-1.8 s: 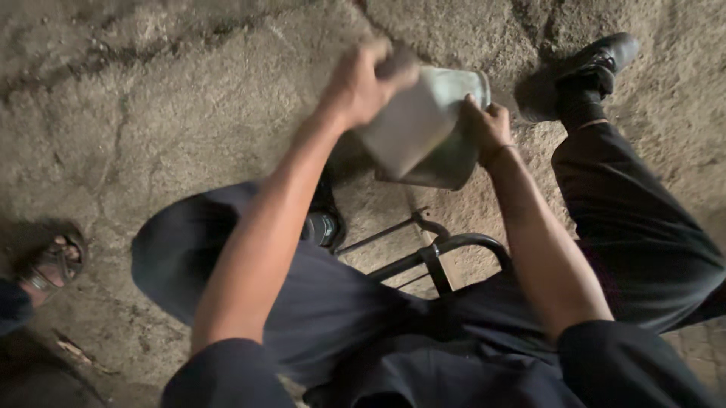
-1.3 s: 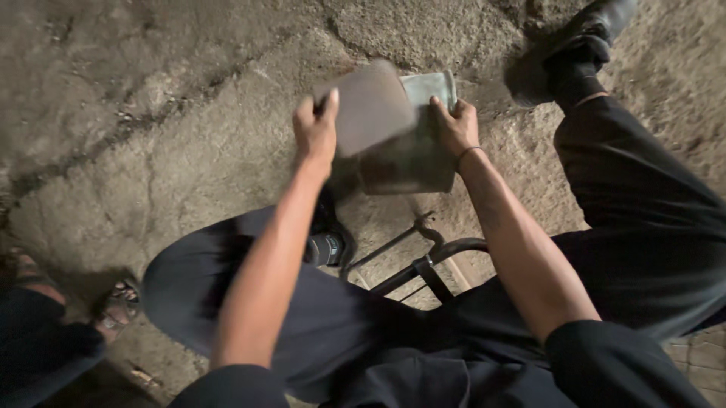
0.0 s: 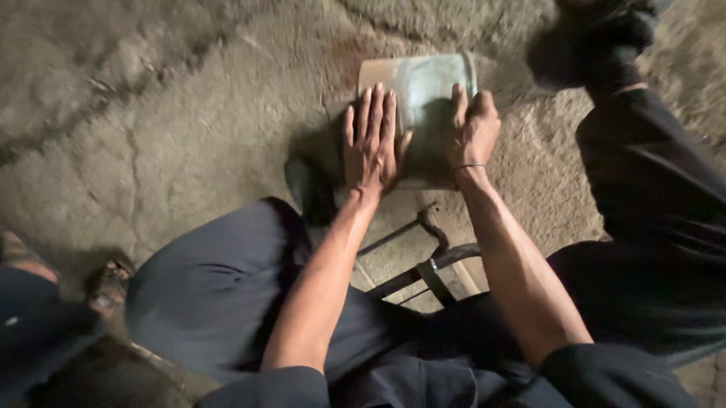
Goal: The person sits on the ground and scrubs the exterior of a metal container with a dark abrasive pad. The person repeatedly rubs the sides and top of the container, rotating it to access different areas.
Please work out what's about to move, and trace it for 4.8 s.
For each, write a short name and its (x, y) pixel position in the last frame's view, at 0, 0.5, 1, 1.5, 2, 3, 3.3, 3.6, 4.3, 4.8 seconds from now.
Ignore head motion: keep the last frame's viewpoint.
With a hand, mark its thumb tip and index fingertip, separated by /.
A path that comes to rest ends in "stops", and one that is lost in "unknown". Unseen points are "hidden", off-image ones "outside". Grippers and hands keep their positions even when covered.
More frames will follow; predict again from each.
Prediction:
grey-green metal container: (417, 121) (423, 118) (421, 122) (423, 117) (425, 112) (417, 129) (417, 117) (423, 136) (428, 128) (430, 117)
dark abrasive pad: (370, 130) (374, 89) (371, 91) (364, 118) (374, 130) (359, 101) (373, 149) (369, 116) (375, 107) (378, 130)
left hand: (410, 129)/(389, 89) (416, 69)/(399, 46) (406, 56)/(394, 57) (402, 115)/(383, 85) (411, 118)/(389, 85) (383, 66)/(374, 72) (416, 152)/(391, 118) (405, 101)/(386, 75) (416, 101)/(396, 63) (419, 126)/(387, 97)
right hand: (462, 84)/(469, 109) (473, 71)/(472, 90) (481, 66)/(478, 81) (473, 48)/(479, 65) (467, 36)/(478, 55) (463, 63)/(471, 72) (450, 42)/(468, 52) (481, 84)/(478, 97) (486, 66)/(484, 75) (459, 35)/(475, 38)

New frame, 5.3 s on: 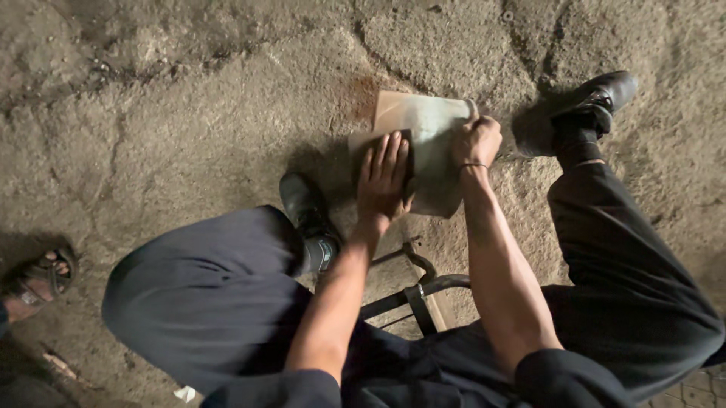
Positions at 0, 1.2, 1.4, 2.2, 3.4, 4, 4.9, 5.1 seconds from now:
grey-green metal container: (422, 153) (421, 127) (422, 126) (416, 131) (415, 136) (412, 129) (412, 136) (413, 136)
dark abrasive pad: (380, 167) (378, 96) (375, 104) (362, 138) (364, 112) (361, 154) (362, 156) (364, 116)
left hand: (418, 176)/(402, 142) (415, 78)/(398, 61) (399, 98)/(399, 70) (402, 145)/(384, 110) (412, 114)/(383, 85) (415, 166)/(383, 126) (414, 162)/(383, 127) (416, 107)/(385, 80)
right hand: (471, 106)/(469, 122) (465, 82)/(466, 111) (465, 78)/(465, 103) (466, 90)/(462, 112) (467, 99)/(462, 120) (465, 92)/(460, 111) (467, 107)/(459, 121) (466, 102)/(460, 123)

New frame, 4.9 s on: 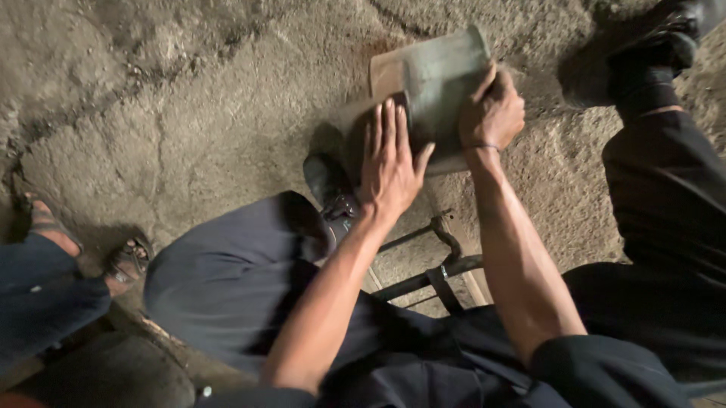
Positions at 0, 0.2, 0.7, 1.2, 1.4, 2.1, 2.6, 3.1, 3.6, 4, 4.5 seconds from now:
dark abrasive pad: (375, 134) (374, 89) (379, 85) (388, 92) (391, 118) (389, 104) (394, 130) (388, 132) (385, 127) (376, 79) (376, 92)
left hand: (431, 134)/(396, 98) (431, 70)/(394, 44) (437, 70)/(401, 41) (441, 88)/(411, 57) (441, 117)/(412, 81) (449, 104)/(412, 69) (453, 139)/(413, 95) (447, 146)/(407, 106) (446, 148)/(407, 110) (430, 66)/(398, 38) (417, 62)/(403, 43)
right hand: (493, 61)/(487, 77) (492, 54)/(488, 79) (492, 52)/(488, 79) (494, 59)/(489, 77) (492, 53)/(486, 78) (494, 57)/(489, 78) (494, 60)/(489, 69) (494, 42)/(491, 64) (497, 54)/(491, 79) (495, 51)/(493, 77) (490, 44)/(487, 66)

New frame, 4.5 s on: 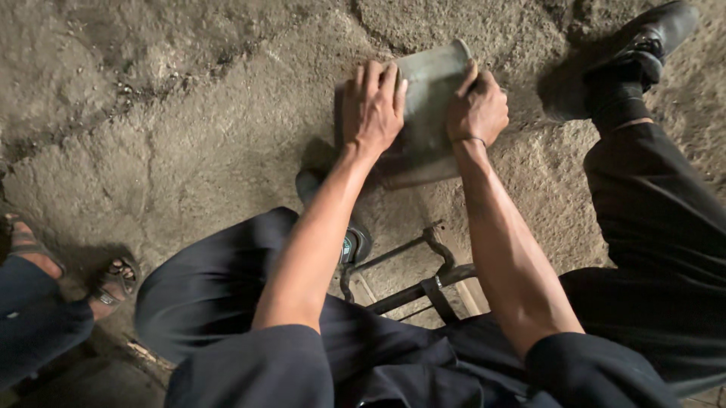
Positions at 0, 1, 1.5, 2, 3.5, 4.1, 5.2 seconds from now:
dark abrasive pad: (366, 109) (372, 116) (379, 156) (360, 94) (363, 98) (362, 104) (381, 153)
left hand: (405, 80)/(391, 62) (404, 88)/(391, 76) (412, 147)/(398, 114) (389, 65)/(379, 63) (406, 72)/(408, 56) (411, 76)/(398, 56) (438, 161)/(401, 124)
right hand: (473, 63)/(471, 84) (483, 84)/(479, 98) (476, 72)/(476, 98) (477, 84)/(474, 100) (480, 87)/(476, 105) (481, 82)/(477, 98) (480, 86)/(475, 104)

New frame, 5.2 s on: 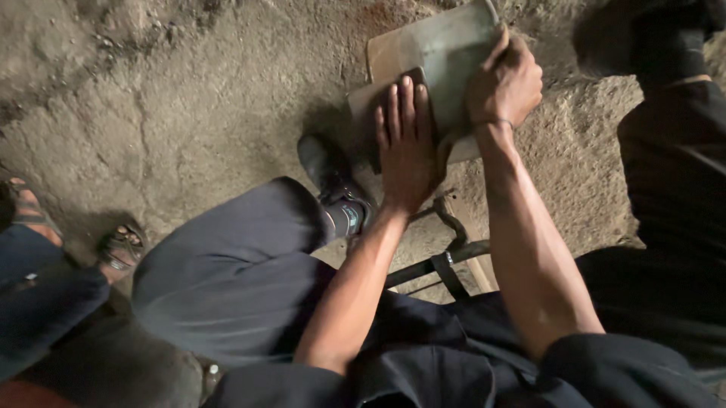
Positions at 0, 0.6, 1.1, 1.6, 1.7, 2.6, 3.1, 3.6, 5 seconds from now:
grey-green metal container: (438, 84) (439, 88) (442, 93) (440, 95) (443, 102) (443, 97) (435, 92) (437, 98) (439, 98)
dark abrasive pad: (390, 116) (385, 96) (395, 123) (383, 71) (378, 96) (398, 120) (391, 129) (389, 127) (391, 123)
left hand: (454, 124)/(414, 82) (429, 67)/(410, 48) (434, 104)/(421, 74) (408, 26)/(397, 43) (410, 53)/(397, 49) (427, 100)/(409, 67) (416, 109)/(405, 77) (424, 117)/(406, 83) (418, 105)/(398, 76)
right hand: (508, 33)/(500, 56) (505, 33)/(501, 64) (515, 56)/(502, 87) (511, 51)/(504, 80) (507, 53)/(501, 82) (508, 51)/(503, 86) (498, 38)/(498, 71) (503, 52)/(496, 83) (501, 53)/(501, 85)

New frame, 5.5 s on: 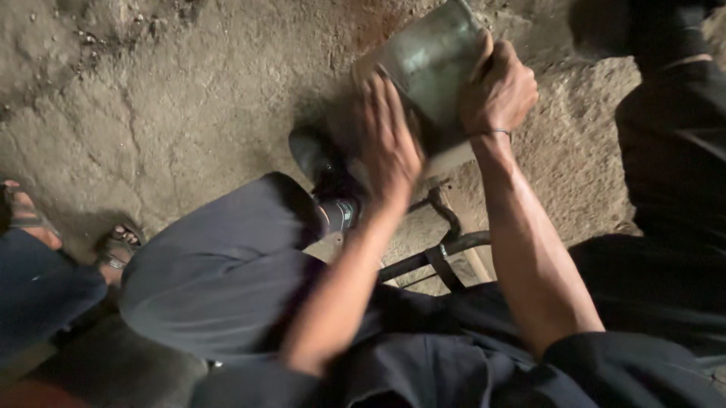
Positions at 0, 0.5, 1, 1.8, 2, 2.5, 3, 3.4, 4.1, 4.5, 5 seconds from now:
grey-green metal container: (430, 91) (426, 87) (433, 87) (429, 95) (430, 94) (427, 91) (431, 84) (434, 97) (440, 111) (431, 91) (428, 90)
dark abrasive pad: (377, 122) (368, 55) (380, 83) (364, 69) (371, 89) (363, 65) (387, 109) (369, 61) (345, 52) (362, 85) (375, 97)
left hand: (408, 107)/(385, 76) (389, 26)/(385, 29) (409, 65)/(385, 37) (390, 31)/(383, 42) (402, 63)/(378, 47) (392, 25)/(381, 34) (437, 117)/(396, 79) (403, 27)/(386, 24) (350, 60)/(352, 29) (378, 99)/(350, 48) (390, 124)/(380, 77)
right hand: (488, 36)/(491, 69) (480, 15)/(486, 46) (484, 17)/(487, 54) (485, 30)/(490, 64) (481, 22)/(486, 60) (479, 15)/(487, 47) (479, 12)/(487, 39) (484, 21)/(491, 47) (506, 62)/(508, 91) (482, 13)/(487, 44) (480, 12)/(488, 39)

